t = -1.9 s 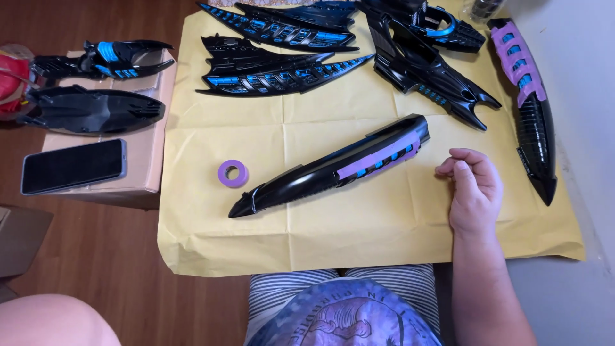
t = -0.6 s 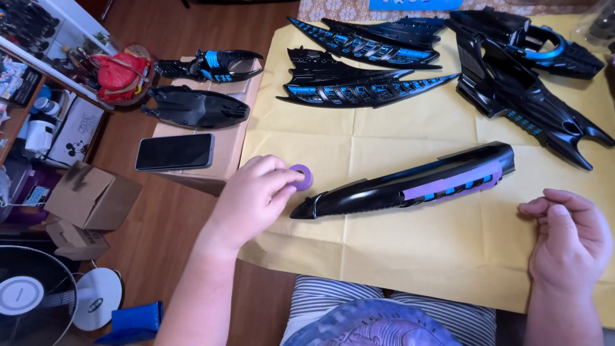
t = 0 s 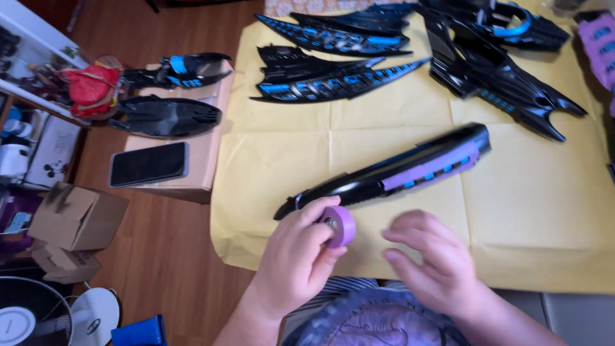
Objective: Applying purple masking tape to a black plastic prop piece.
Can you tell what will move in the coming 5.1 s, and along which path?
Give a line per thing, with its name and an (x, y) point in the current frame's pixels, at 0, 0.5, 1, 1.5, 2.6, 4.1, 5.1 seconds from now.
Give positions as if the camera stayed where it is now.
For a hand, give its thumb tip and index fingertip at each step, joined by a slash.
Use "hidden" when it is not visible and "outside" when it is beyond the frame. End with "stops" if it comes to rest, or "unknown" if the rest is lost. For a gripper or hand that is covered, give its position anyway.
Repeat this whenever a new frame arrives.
purple masking tape roll: (337, 227) (389, 247) (402, 244) (408, 248) (385, 238) (284, 177) (284, 177)
long black prop piece with blue details and purple tape: (386, 176) (386, 176) (386, 176) (386, 176) (386, 176) (386, 176) (406, 179)
left hand: (340, 245)/(331, 237) (380, 258)/(385, 255) (397, 254)/(396, 256) (414, 264)/(404, 254) (397, 249)/(380, 245) (361, 190)/(355, 156) (425, 228)/(405, 176)
right hand: (385, 252)/(386, 233) (407, 258)/(406, 256) (416, 256)/(418, 250) (437, 245)/(429, 245) (402, 262)/(408, 224) (490, 214)/(497, 199) (465, 208)/(471, 195)

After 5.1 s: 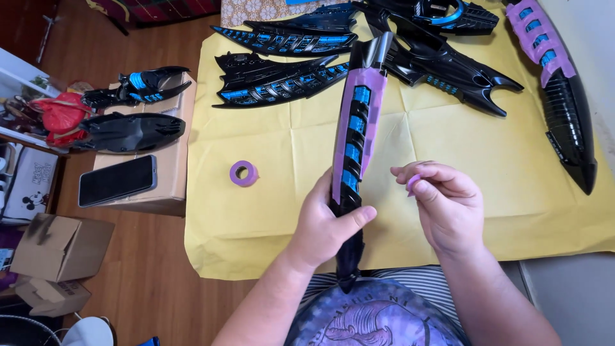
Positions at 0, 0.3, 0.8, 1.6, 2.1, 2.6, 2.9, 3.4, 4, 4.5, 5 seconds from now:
long black prop piece with blue details and purple tape: (354, 163) (361, 173) (365, 177) (370, 187) (371, 188) (372, 188) (372, 189) (373, 189) (374, 191) (379, 188) (383, 200)
left hand: (375, 206)/(354, 161) (380, 225)/(357, 178) (370, 231)/(348, 189) (366, 234)/(342, 193) (366, 234)/(346, 195) (366, 234)/(348, 199) (367, 234)/(349, 200) (367, 234)/(348, 203) (367, 236)/(348, 200) (371, 242)/(357, 204) (372, 254)/(367, 212)
right hand: (413, 185)/(416, 171) (413, 182)/(415, 176) (433, 165)/(437, 165) (405, 159)/(402, 153) (404, 161)/(410, 129) (404, 161)/(410, 132) (403, 161)/(410, 133) (403, 162)/(406, 138) (403, 168)/(422, 138) (453, 152)/(456, 143) (435, 187)/(419, 183)

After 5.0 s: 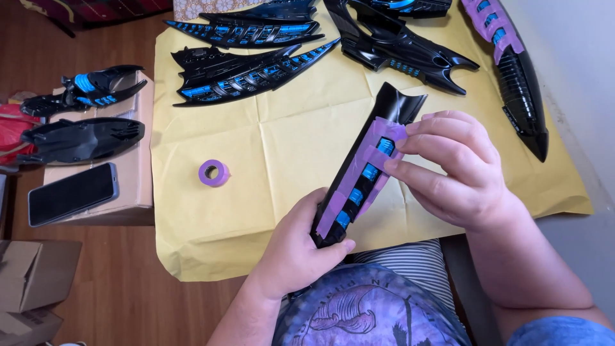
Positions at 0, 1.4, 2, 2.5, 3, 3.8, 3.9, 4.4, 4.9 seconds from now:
right hand: (403, 166)/(388, 163) (392, 173)/(391, 169) (393, 176)/(390, 173) (393, 173)/(391, 173) (392, 178)/(389, 174) (393, 179)/(384, 176) (389, 177)/(385, 177) (391, 182)/(382, 167) (378, 200)/(377, 169)

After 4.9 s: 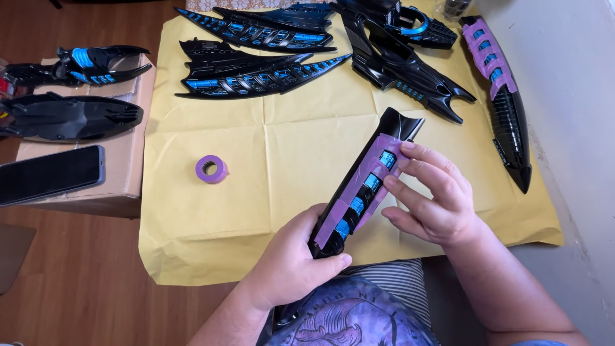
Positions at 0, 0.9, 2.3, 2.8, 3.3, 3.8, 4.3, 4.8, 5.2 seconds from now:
purple masking tape roll: (211, 169) (211, 169) (211, 169) (211, 169) (211, 169) (211, 169) (211, 168) (232, 185) (279, 209)
long black prop piece with blue details and purple tape: (357, 198) (352, 199) (351, 201) (348, 196) (282, 143) (342, 151) (348, 152) (343, 149) (350, 148)
left hand: (346, 255)/(347, 213) (346, 252)/(341, 220) (342, 255)/(336, 227) (343, 253)/(340, 215) (341, 195)/(298, 155) (283, 213)/(282, 216) (221, 186)/(209, 171) (237, 193)/(234, 191) (289, 229)/(277, 221)
right hand: (387, 212)/(389, 182) (368, 215)/(365, 160) (394, 232)/(384, 176) (400, 237)/(382, 190) (339, 242)/(343, 182) (400, 187)/(385, 146) (395, 159)/(366, 132) (375, 153)/(366, 126) (302, 219)/(301, 210)

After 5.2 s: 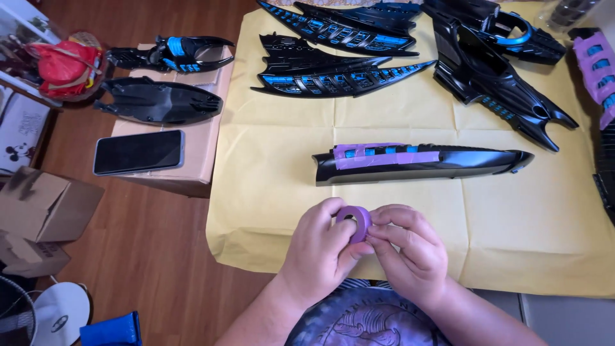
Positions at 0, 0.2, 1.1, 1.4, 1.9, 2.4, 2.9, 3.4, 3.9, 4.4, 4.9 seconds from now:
purple masking tape roll: (353, 224) (349, 226) (361, 229) (309, 205) (287, 174) stops
long black prop piece with blue details and purple tape: (419, 163) (419, 163) (419, 163) (419, 163) (413, 164) (383, 182) (394, 211) (399, 222) (396, 221) stops
left hand: (367, 249)/(347, 235) (363, 232)/(346, 236) (367, 237)/(353, 239) (318, 202)/(311, 214) (334, 210)/(318, 197) (401, 191)/(366, 141) (428, 188)/(416, 156) (431, 192)/(426, 174) (422, 187)/(419, 171) stops
right hand: (373, 237)/(373, 228) (381, 242)/(383, 238) (380, 241)/(384, 238) (388, 286)/(388, 275) (414, 177)/(418, 129) (406, 231)/(478, 201) (470, 183)/(475, 182) (448, 171)/(454, 174) (438, 172)/(449, 169) (438, 170)/(448, 173) (437, 169)/(447, 174)

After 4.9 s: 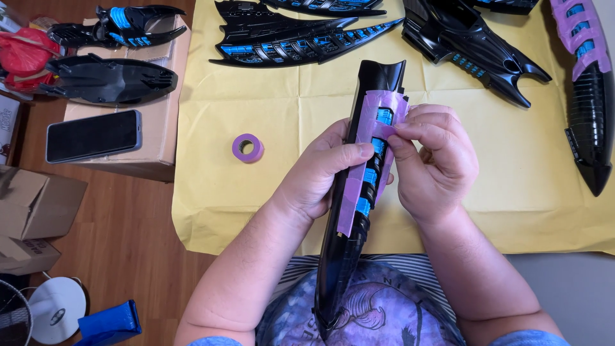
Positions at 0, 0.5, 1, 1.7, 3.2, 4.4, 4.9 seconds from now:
long black prop piece with blue details and purple tape: (357, 188) (354, 189) (356, 191) (354, 191) (351, 183) (347, 157) (341, 163)
left hand: (370, 149)/(378, 132) (370, 146)/(375, 134) (372, 147)/(370, 135) (370, 147)/(369, 136) (367, 146)/(364, 124) (361, 185)/(348, 128) (355, 173)/(342, 114)
right hand: (391, 128)/(400, 132) (402, 136)/(408, 133) (393, 133)/(399, 131) (392, 132)/(395, 133) (382, 131)/(393, 125) (375, 165)/(387, 132) (363, 146)/(368, 128)

